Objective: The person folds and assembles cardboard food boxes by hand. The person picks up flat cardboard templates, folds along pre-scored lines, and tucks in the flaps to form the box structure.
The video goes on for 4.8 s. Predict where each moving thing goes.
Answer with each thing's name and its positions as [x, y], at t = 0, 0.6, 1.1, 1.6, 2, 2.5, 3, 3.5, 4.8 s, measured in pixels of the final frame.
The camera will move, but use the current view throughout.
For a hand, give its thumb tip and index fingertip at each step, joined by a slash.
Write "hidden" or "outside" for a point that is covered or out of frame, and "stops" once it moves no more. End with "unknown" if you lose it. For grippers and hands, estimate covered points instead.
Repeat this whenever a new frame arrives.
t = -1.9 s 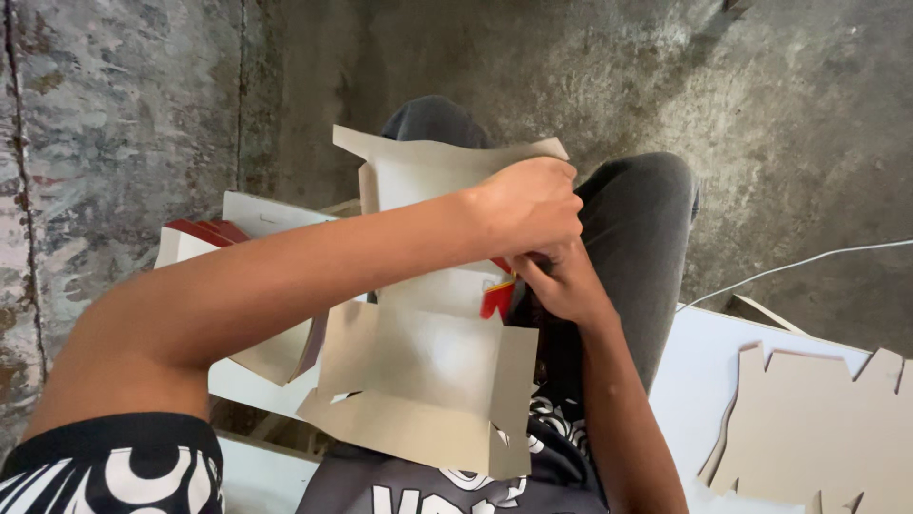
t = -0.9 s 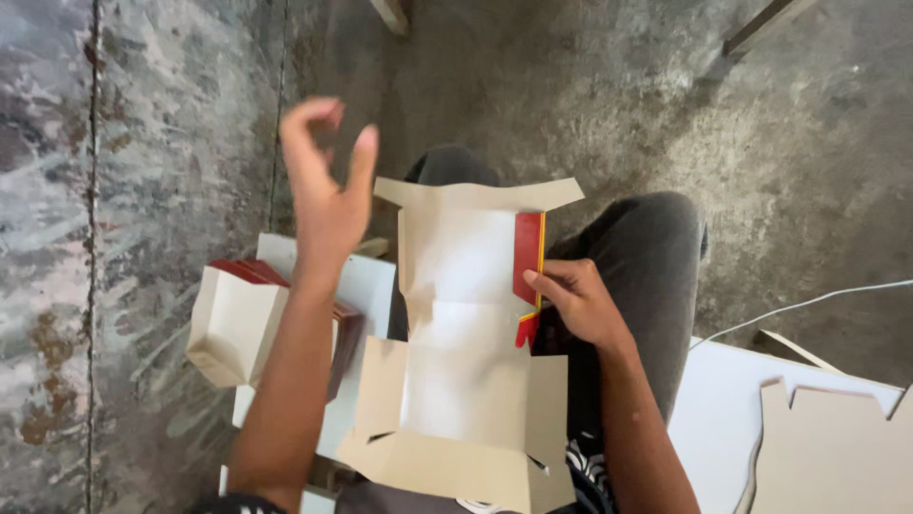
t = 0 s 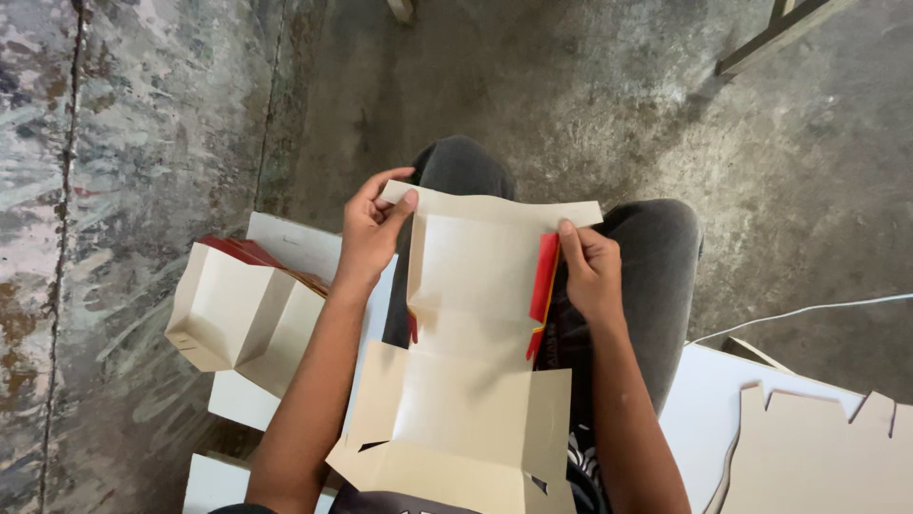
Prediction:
left hand: [415, 196]/[415, 181] [408, 193]/[428, 182] [400, 195]/[436, 189] [391, 186]/[456, 180] [436, 194]/[465, 185] [461, 208]/[465, 207] [456, 210]/[464, 212] [458, 211]/[464, 209] [456, 210]/[455, 217]
right hand: [565, 225]/[554, 253] [572, 223]/[554, 216] [577, 218]/[559, 210] [582, 221]/[567, 199] [591, 222]/[569, 209] [588, 230]/[570, 216] [603, 238]/[574, 221] [590, 238]/[572, 243] [569, 238]/[576, 259]

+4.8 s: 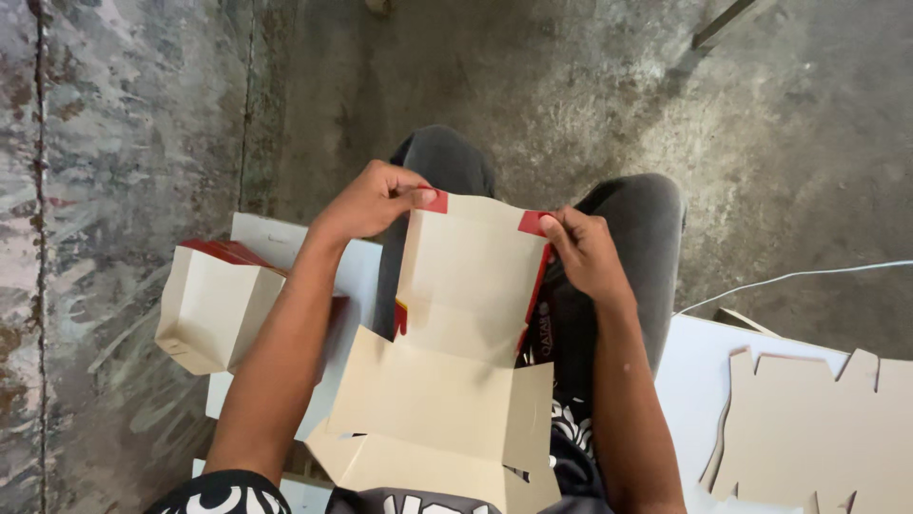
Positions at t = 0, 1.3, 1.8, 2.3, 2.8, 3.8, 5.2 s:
red and white cardboard food box: [455, 351] [442, 246] [429, 251] [441, 247] [438, 246] [431, 243] [455, 230]
left hand: [431, 197]/[432, 205] [448, 373]/[442, 329] [423, 321]/[428, 314] [438, 301]/[444, 298] [438, 298]/[442, 295] [433, 292]/[443, 287] [389, 327]/[374, 312]
right hand: [546, 217]/[555, 238] [604, 210]/[587, 226] [491, 297]/[507, 263] [476, 299]/[477, 291] [463, 290]/[463, 288] [461, 292]/[441, 283] [454, 281]/[457, 277]

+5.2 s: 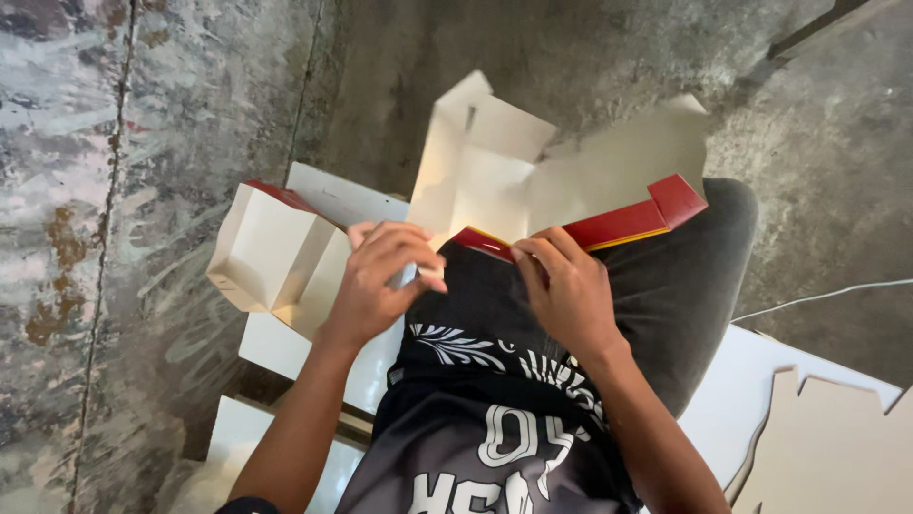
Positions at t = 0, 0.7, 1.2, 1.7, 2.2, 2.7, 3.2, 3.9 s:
red and white cardboard food box: [528, 200] [545, 201] [554, 205] [558, 207] [561, 208] [561, 203] [568, 203] [574, 205]
left hand: [450, 288]/[436, 272] [496, 251]/[498, 239] [499, 246]/[498, 236] [498, 251]/[495, 244] [514, 254]/[508, 248] [506, 256]/[504, 251] [516, 244]/[516, 235] [512, 243]/[511, 240]
right hand: [518, 253]/[521, 249] [521, 256]/[523, 251] [524, 255]/[525, 253] [530, 265]/[530, 255] [544, 273]/[532, 254] [539, 270]/[526, 257] [548, 257]/[545, 244] [534, 252]/[532, 245]

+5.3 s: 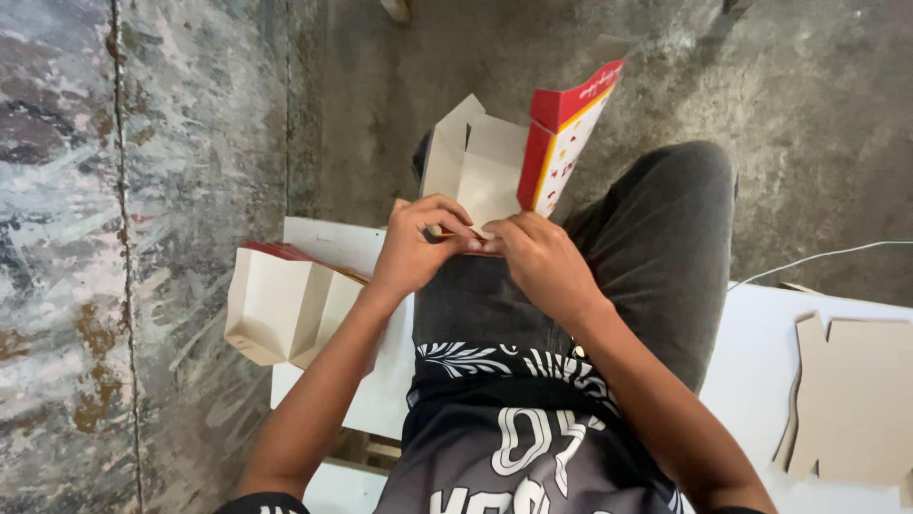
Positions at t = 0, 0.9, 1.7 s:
red and white cardboard food box: [509, 188] [482, 233] [494, 234]
left hand: [473, 242]/[467, 237] [493, 269]/[471, 272] [468, 305]/[469, 242]
right hand: [494, 248]/[489, 232] [504, 272]/[515, 256] [539, 275]/[518, 263]

